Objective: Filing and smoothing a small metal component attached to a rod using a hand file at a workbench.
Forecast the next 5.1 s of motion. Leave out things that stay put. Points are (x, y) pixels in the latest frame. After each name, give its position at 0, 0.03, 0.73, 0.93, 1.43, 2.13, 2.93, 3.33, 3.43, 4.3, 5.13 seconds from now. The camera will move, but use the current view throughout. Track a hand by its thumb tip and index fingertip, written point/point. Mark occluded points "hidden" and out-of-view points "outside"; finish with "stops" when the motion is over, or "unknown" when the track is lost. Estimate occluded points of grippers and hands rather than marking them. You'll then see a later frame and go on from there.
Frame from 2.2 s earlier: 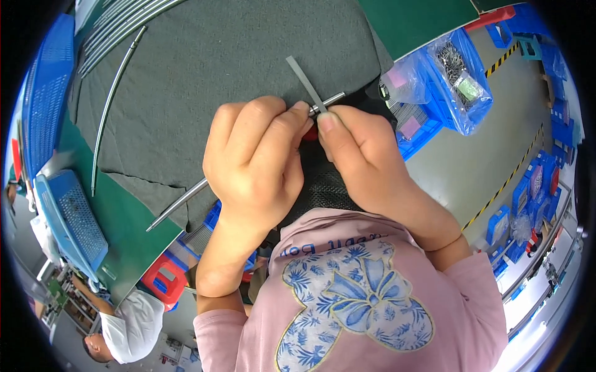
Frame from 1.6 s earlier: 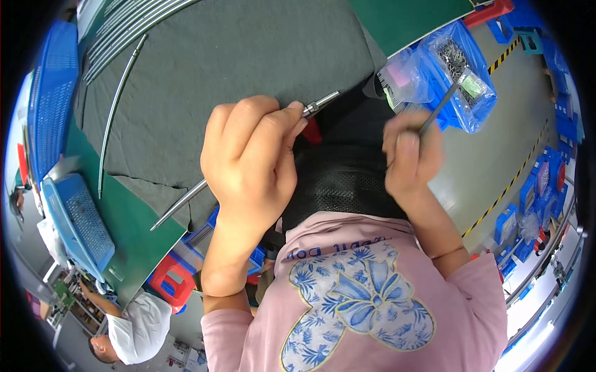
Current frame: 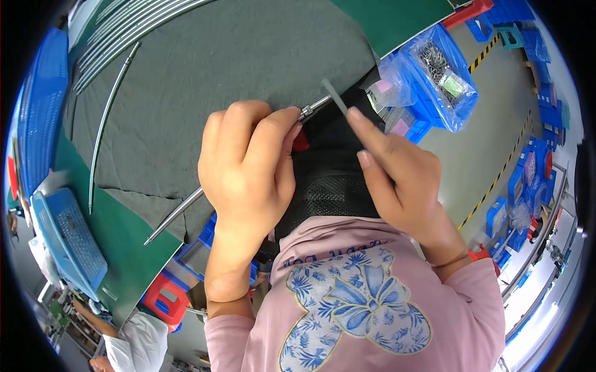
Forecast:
flat grey hand file: (346, 113) (343, 116) (324, 127) (317, 118) (347, 54) (418, 38) (430, 34) (405, 40) (397, 47) (398, 53) (391, 65)
steel rod with collared tip: (237, 160) (237, 159) (235, 165) (234, 166) (232, 170) (272, 123) (290, 105) (248, 161) (236, 173) (142, 45) (149, 56)
steel rod with collared tip: (103, 121) (103, 121) (103, 121) (103, 121) (103, 121) (103, 121) (103, 121) (103, 121) (103, 121) (103, 121) (182, 175)
left hand: (285, 128)/(291, 113) (285, 128)/(291, 113) (287, 131)/(293, 116) (288, 133)/(291, 116) (290, 127)/(292, 115) (349, 102)/(339, 104) (365, 93)/(358, 91) (325, 129)/(315, 125) (315, 137)/(307, 131) (173, 7)/(167, 1) (210, 144)/(212, 129)
right hand: (369, 151)/(353, 110) (368, 154)/(351, 114) (356, 169)/(326, 129) (355, 169)/(324, 127) (328, 82)/(342, 28) (393, 65)/(394, 57) (402, 65)/(405, 58) (382, 64)/(382, 45) (368, 71)/(372, 44) (360, 77)/(370, 42) (395, 93)/(380, 83)

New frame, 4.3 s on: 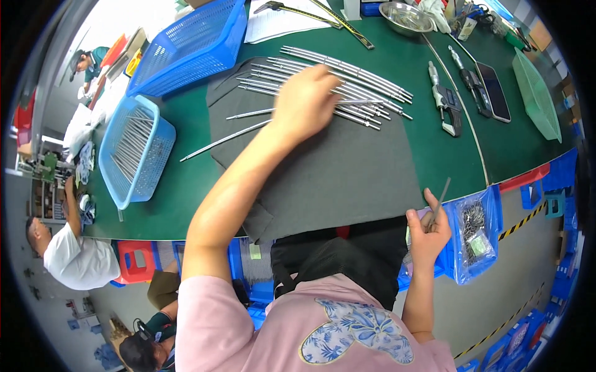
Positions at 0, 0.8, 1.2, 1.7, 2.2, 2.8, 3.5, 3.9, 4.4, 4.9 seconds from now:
flat grey hand file: (439, 205) (428, 212) (386, 227) (391, 227) (372, 233) (372, 212) hidden hidden hidden (380, 223)
steel rod with collared tip: (305, 106) (303, 119) stops
steel rod with collared tip: (256, 126) (284, 202) (311, 213) (315, 214) (309, 215) (307, 214) (359, 182) (373, 187) (318, 214) (313, 218)
left hand: (334, 96)/(334, 89) (309, 198)/(319, 192) (340, 216)/(349, 209) (314, 168)/(312, 144) (350, 217)/(356, 213) (354, 216)/(359, 211) (416, 209)/(413, 200) (430, 214)/(428, 204) (393, 220)/(387, 220) (362, 219)/(363, 217)
right hand: (408, 211)/(426, 191) (421, 230)/(416, 220) (384, 251)/(398, 222) (386, 252)/(395, 226) (376, 258)/(379, 230) (366, 246)/(375, 215) (420, 230)/(427, 211) (436, 229)/(440, 211) (403, 244)/(405, 219) (373, 249)/(379, 222)

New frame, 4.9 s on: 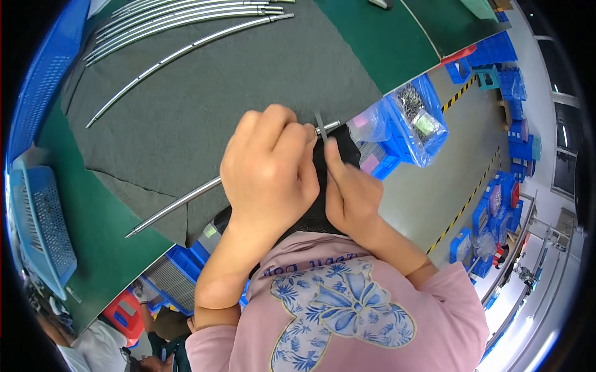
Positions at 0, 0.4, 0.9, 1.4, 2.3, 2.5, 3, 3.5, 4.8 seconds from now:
flat grey hand file: (325, 138) (319, 139) (318, 129) (315, 120) (318, 149) (312, 120) (306, 105) (315, 162) (413, 104)
steel rod with collared tip: (237, 171) (236, 173) (236, 171) (238, 170) (238, 169) (237, 170) (239, 169) (238, 168) (254, 163)
left hand: (302, 142)/(303, 139) (300, 140)/(298, 144) (299, 139)/(297, 144) (298, 138)/(296, 144) (296, 135)/(296, 139) (297, 136)/(295, 141) (295, 140)/(295, 144) (293, 139)/(294, 141) (308, 131)/(310, 126)
right hand: (330, 172)/(324, 137) (321, 176)/(321, 139) (333, 185)/(330, 140) (325, 177)/(319, 134) (319, 172)/(315, 142) (316, 162)/(313, 129) (316, 164)/(310, 125) (327, 190)/(323, 161) (359, 119)/(373, 120)

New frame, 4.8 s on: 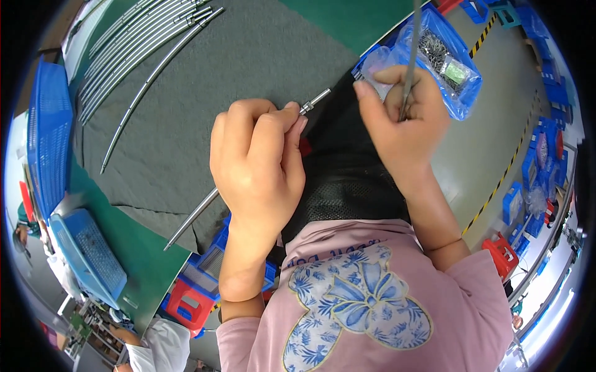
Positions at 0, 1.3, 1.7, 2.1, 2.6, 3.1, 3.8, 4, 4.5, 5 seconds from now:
flat grey hand file: (413, 54) (363, 49) (366, 51) (317, 85) (331, 90) (347, 96) (321, 123) (322, 121) (336, 110) (356, 25)
steel rod with collared tip: (244, 166) (245, 168) (245, 165) (241, 171) (245, 184) (243, 180) (235, 170) stops
left hand: (294, 119)/(289, 115) (300, 120)/(298, 113) (299, 120)/(297, 113) (295, 132)/(291, 127) (298, 157)/(292, 149) (290, 152)/(284, 145) (281, 129)/(282, 121) (280, 126)/(279, 117) (286, 127)/(282, 120) (288, 130)/(285, 125)
right hand: (353, 88)/(370, 85) (327, 102)/(346, 97) (339, 99)/(344, 91) (326, 122)/(319, 101) (349, 141)/(345, 127) (340, 132)/(335, 116) (335, 147)/(336, 166) (333, 140)/(339, 167) (312, 123)/(316, 106) (341, 74)/(345, 73)

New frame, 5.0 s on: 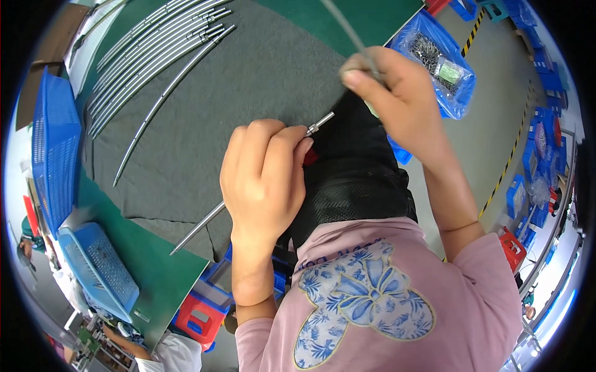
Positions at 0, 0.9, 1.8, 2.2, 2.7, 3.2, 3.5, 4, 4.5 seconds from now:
flat grey hand file: (355, 39) (320, 91) (380, 68) (326, 131) (307, 115) (327, 139) (319, 129) (331, 144) (327, 136)
steel rod with collared tip: (250, 180) (258, 193) (261, 191) (249, 176) (250, 178) stops
left hand: (299, 140)/(297, 135) (317, 160)/(312, 149) (314, 162)/(309, 153) (301, 138)/(298, 130) (302, 138)/(301, 133) (304, 140)/(302, 135) stops
right hand: (345, 85)/(348, 84) (326, 142)/(336, 143) (378, 129)/(374, 143) (343, 160)/(341, 166) (328, 151)/(326, 154) (335, 160)/(334, 167) (328, 159)/(328, 155) (333, 167)/(334, 166) (330, 166)/(327, 165)

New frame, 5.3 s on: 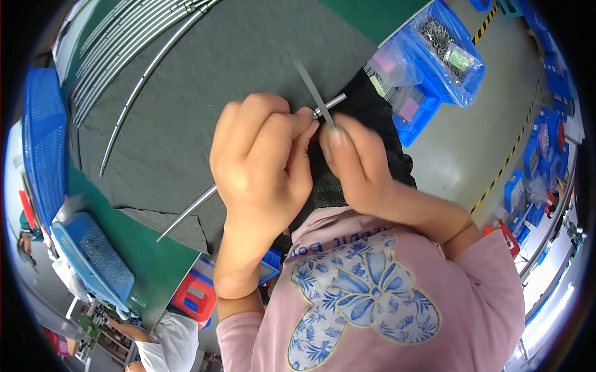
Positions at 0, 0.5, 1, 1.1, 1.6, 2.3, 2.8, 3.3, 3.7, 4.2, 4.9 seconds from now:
flat grey hand file: (319, 101) (310, 92) (305, 90) (322, 115) (409, 58) (339, 92) (413, 54) (380, 38) hidden hidden (386, 39)
steel rod with collared tip: (248, 163) (247, 164) (248, 163) (248, 161) (248, 161) (245, 161) (249, 157) (124, 241) (117, 324) (172, 245) (247, 153)
dark grey cloth: (210, 97) (210, 97) (210, 97) (210, 97) (210, 97) (203, 94) (211, 85) (186, 89) stops
left hand: (301, 122)/(301, 122) (300, 124)/(297, 122) (300, 124)/(299, 122) (300, 123)/(298, 123) (297, 124)/(294, 119) (294, 121)/(290, 118) (307, 116)/(304, 110) (81, 207)/(51, 204) (108, 335)/(97, 327) (140, 236)/(113, 250) (297, 112)/(296, 105)
right hand: (325, 139)/(324, 146) (324, 133)/(319, 145) (322, 129)/(323, 150) (326, 141)/(327, 161) (377, 88)/(366, 99) (311, 92)/(336, 96) (363, 72)/(385, 63) (337, 81)/(346, 84) (260, 69)/(244, 105) (363, 46)/(355, 58) (396, 78)/(388, 60)

